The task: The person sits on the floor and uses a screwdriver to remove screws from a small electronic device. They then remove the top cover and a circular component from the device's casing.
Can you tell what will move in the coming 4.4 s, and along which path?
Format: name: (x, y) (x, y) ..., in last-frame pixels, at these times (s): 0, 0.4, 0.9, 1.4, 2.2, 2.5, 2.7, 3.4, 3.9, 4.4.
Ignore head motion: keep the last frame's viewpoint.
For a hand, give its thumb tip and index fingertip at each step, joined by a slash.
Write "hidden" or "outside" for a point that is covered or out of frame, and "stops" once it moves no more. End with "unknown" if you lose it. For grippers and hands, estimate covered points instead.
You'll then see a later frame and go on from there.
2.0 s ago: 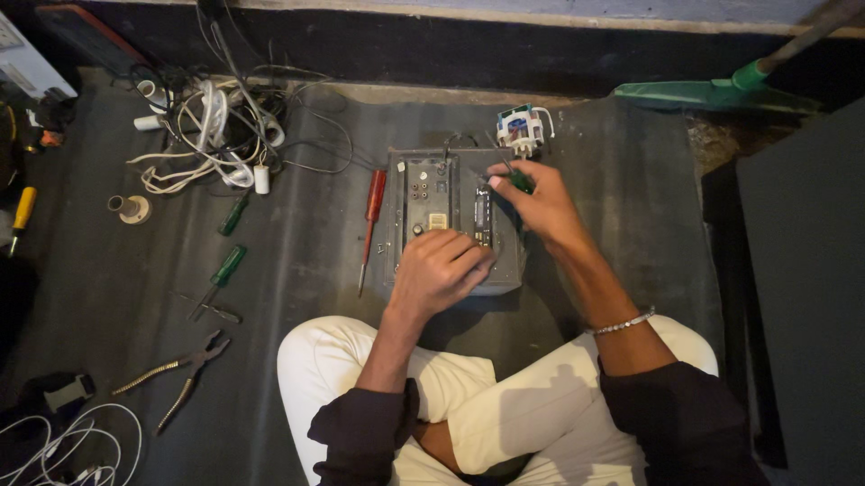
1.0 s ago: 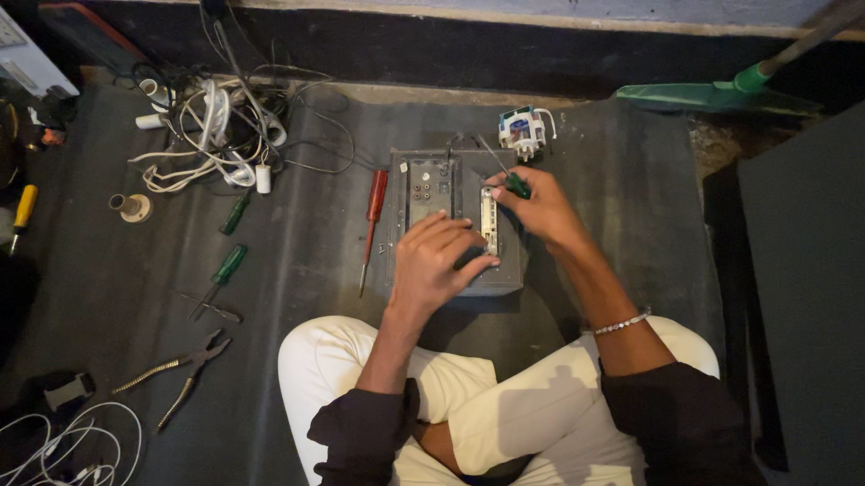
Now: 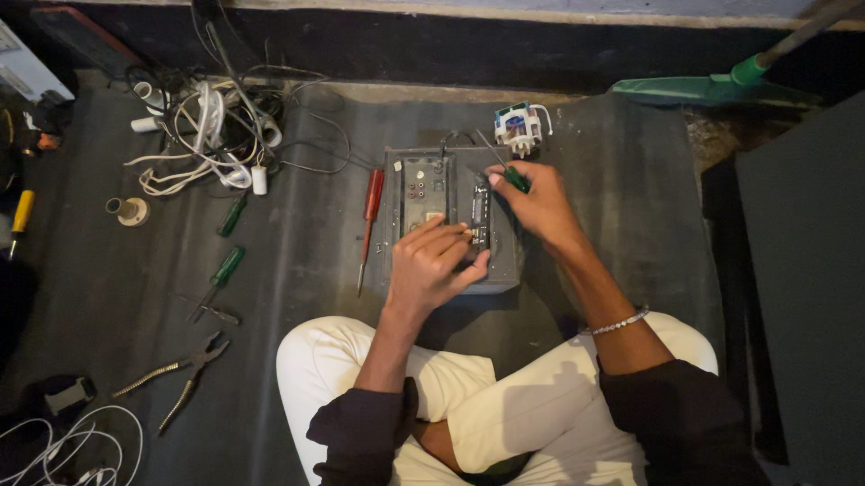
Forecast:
green-handled screwdriver: (506, 165) (490, 177) (500, 169) (499, 170) (503, 165) (520, 167) (522, 168) (533, 175) (471, 216) (515, 165)
gray speaker box: (450, 219) (450, 219) (450, 219) (450, 219) (450, 219) (452, 220) (452, 218) (445, 219) (450, 224) (434, 206)
round black speaker grille cover: hidden hidden hidden hidden hidden hidden hidden hidden (500, 204) (443, 182)
narrow audio control panel module: (480, 219) (483, 223) (485, 220) (484, 221) (486, 220) (488, 220) (488, 220) (482, 234) (430, 250) hidden
left hand: (484, 254)/(465, 253) (488, 261)/(470, 256) (497, 253)/(475, 235) (494, 256)/(475, 230) (492, 259)/(482, 238) (385, 193)/(374, 177) (381, 211)/(377, 219) (363, 209)/(403, 197) (345, 211)/(388, 194) (340, 222)/(376, 215)
right hand: (492, 178)/(489, 172) (482, 194)/(487, 181) (491, 192)/(487, 186) (489, 193)/(494, 171) (493, 196)/(513, 163) (501, 180)/(516, 184) (513, 158)/(510, 188) (500, 163)/(514, 137) (447, 205)/(459, 164) (498, 165)/(504, 182)

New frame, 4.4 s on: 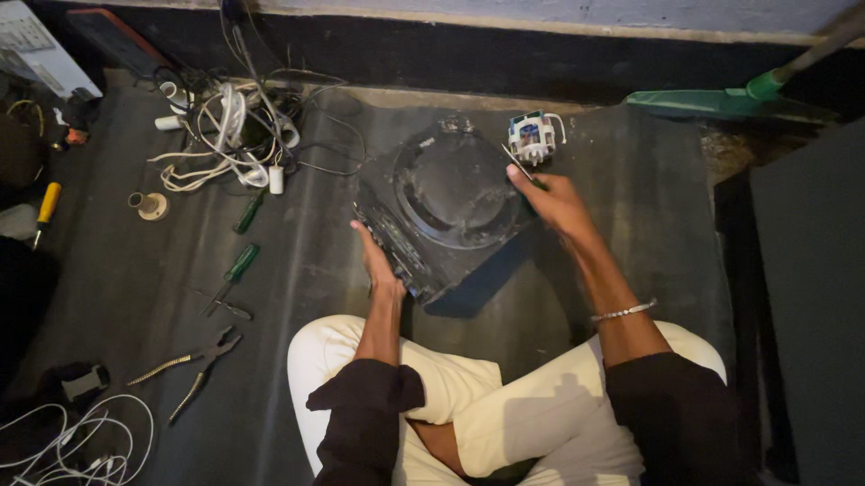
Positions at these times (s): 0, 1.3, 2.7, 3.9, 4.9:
green-handled screwdriver: (527, 171) (547, 200) (561, 182) (559, 184) (550, 204)
gray speaker box: (446, 209) (470, 227) stops
round black speaker grille cover: (456, 186) (467, 214) stops
left hand: (352, 223)/(388, 217) (401, 220)/(415, 224) (435, 214)/(422, 187) (437, 217)/(425, 186) (507, 287)/(497, 224)
right hand: (511, 171)/(515, 188) (525, 216)/(554, 238) (564, 186)/(570, 181) (561, 192)/(567, 179) (544, 206)/(545, 213)

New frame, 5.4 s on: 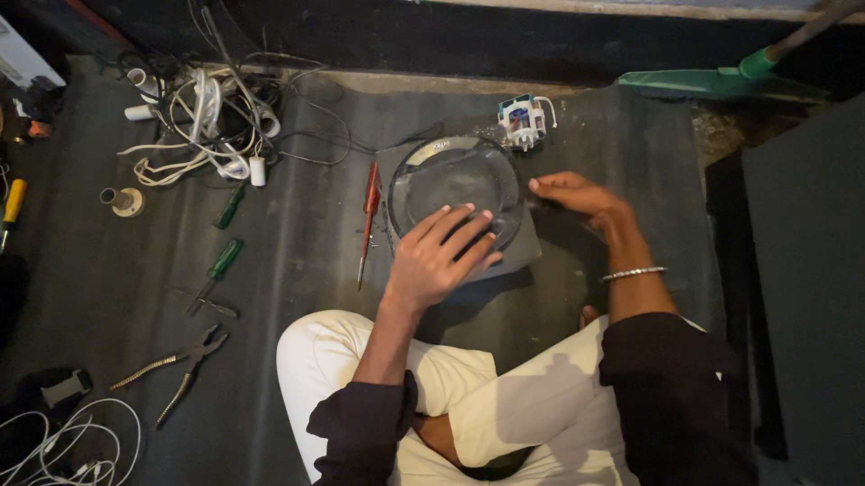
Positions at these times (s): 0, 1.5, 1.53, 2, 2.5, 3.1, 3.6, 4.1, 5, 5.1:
green-handled screwdriver: (541, 197) (526, 155) (526, 155) (544, 149) (542, 160) (473, 254) (600, 160) (652, 138) (697, 151) (617, 167)
round black speaker grille cover: (454, 198) (356, 163) (356, 163) (365, 157) (398, 160) (428, 167) (509, 131) (569, 137) (587, 134) (514, 180)
left hand: (494, 253)/(487, 237) (285, 213)/(297, 180) (286, 212)/(298, 179) (307, 200)/(309, 174) (334, 197)/(335, 168) (361, 201)/(361, 176) (333, 205)/(361, 185) (319, 207)/(344, 191) (305, 211)/(328, 194) (301, 211)/(324, 195)
right hand: (530, 186)/(530, 201) (521, 161)/(527, 161) (521, 161)/(527, 161) (531, 151)/(537, 148) (510, 185)/(534, 142) (474, 226)/(452, 199) (555, 138)/(564, 117) (615, 129)/(658, 118) (635, 130)/(659, 123) (572, 166)/(586, 162)

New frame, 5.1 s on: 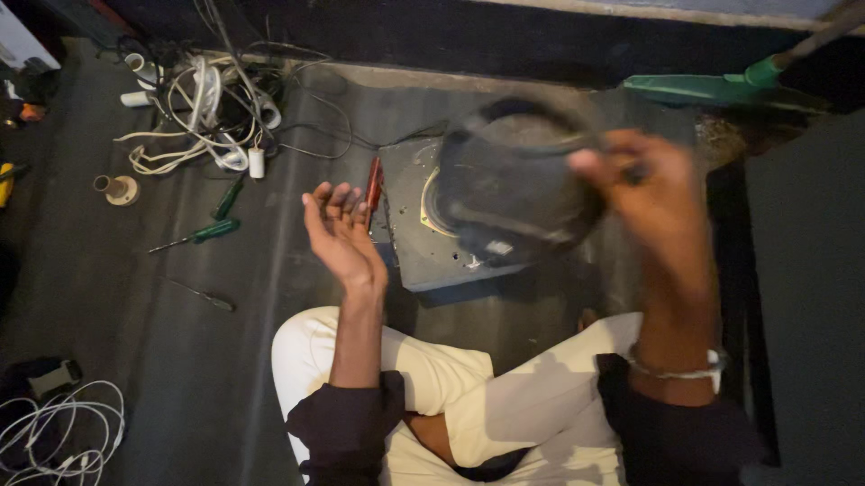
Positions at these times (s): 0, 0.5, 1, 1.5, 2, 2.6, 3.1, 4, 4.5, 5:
green-handled screwdriver: (626, 169) (747, 162) (649, 168) (592, 179) (551, 205) (556, 161) (502, 183) (503, 160) (565, 159) (564, 141)
round black speaker grille cover: (520, 178) (656, 149) (565, 195) (521, 201) (488, 215) (448, 173) (366, 159) (315, 199) stops
left hand: (302, 202)/(326, 186) (294, 203)/(318, 187) (310, 192)/(329, 177) (397, 198)/(401, 180) (368, 193)/(387, 173) (387, 184)/(386, 163) (325, 195)/(336, 175) (375, 193)/(365, 173) (411, 198)/(420, 183) (406, 197)/(421, 182)
right hand: (580, 166)/(593, 162) (681, 150)/(710, 147) (598, 169)/(622, 168) (556, 179)/(567, 160) (516, 197)/(519, 172) (513, 157)/(515, 141) (503, 191)/(508, 173) (496, 160)/(500, 146) (552, 159)/(568, 143) (558, 136)/(574, 133)

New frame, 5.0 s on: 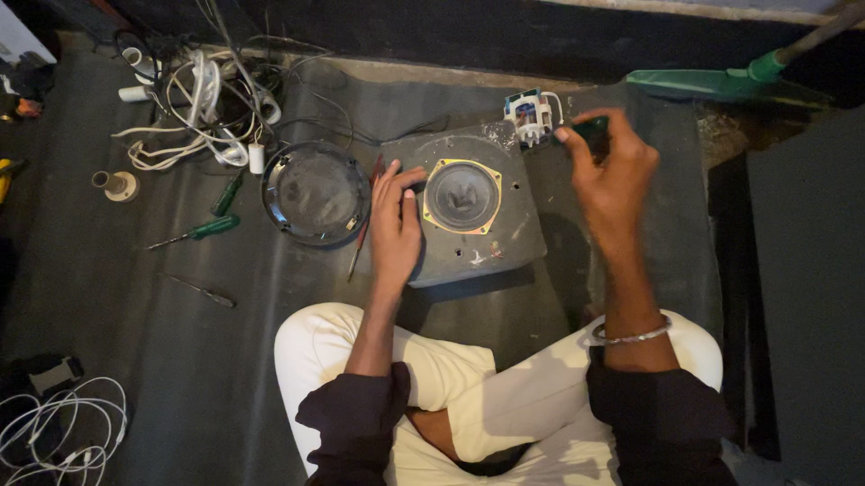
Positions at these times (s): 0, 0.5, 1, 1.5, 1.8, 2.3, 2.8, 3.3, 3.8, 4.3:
green-handled screwdriver: (565, 135) (559, 140) (536, 151) (556, 161) (572, 155) (525, 191) (548, 184) (518, 207) (526, 204) (457, 234)
right hand: (559, 130)/(574, 128) (544, 134)/(568, 131) (517, 155)/(544, 141) (536, 162)/(567, 146) (554, 149)/(575, 140) (507, 201)/(525, 179) (527, 182)/(553, 168) (499, 211)/(518, 192) (503, 209)/(520, 192) (446, 242)/(459, 218)

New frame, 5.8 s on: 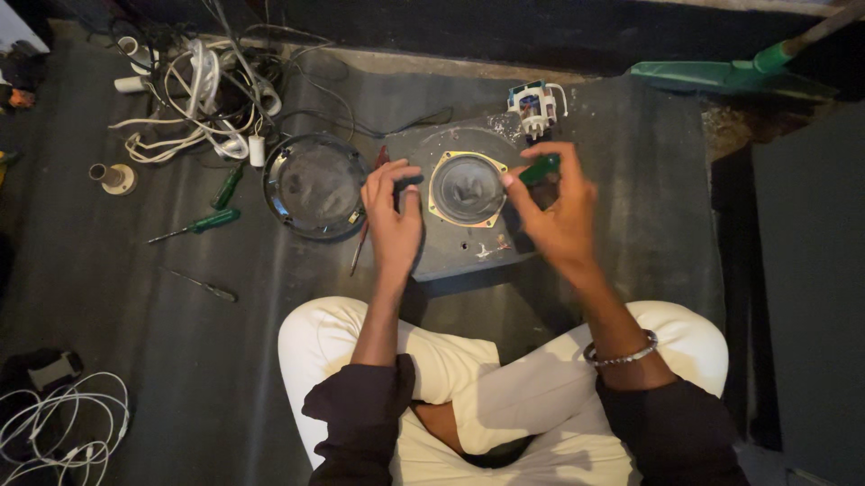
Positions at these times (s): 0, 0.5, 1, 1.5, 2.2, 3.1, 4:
green-handled screwdriver: (524, 178) (572, 161) (564, 165) (547, 175) (553, 165) (513, 177) (536, 168)
speaker driver with brass-colored frame: (468, 188) (468, 188) (468, 188) (464, 187) (466, 186) (478, 175) (479, 173)
left hand: (413, 191)/(414, 174) (423, 189)/(428, 174) (427, 191)/(428, 171) (431, 189)/(426, 168) (434, 195)/(424, 167) (446, 188)/(425, 161) (449, 190)/(425, 158)
right hand: (509, 177)/(531, 153) (562, 146)/(600, 135) (569, 147)/(602, 143) (557, 158)/(560, 166) (564, 151)/(581, 154) (510, 178)/(535, 162) (532, 161)/(556, 154)

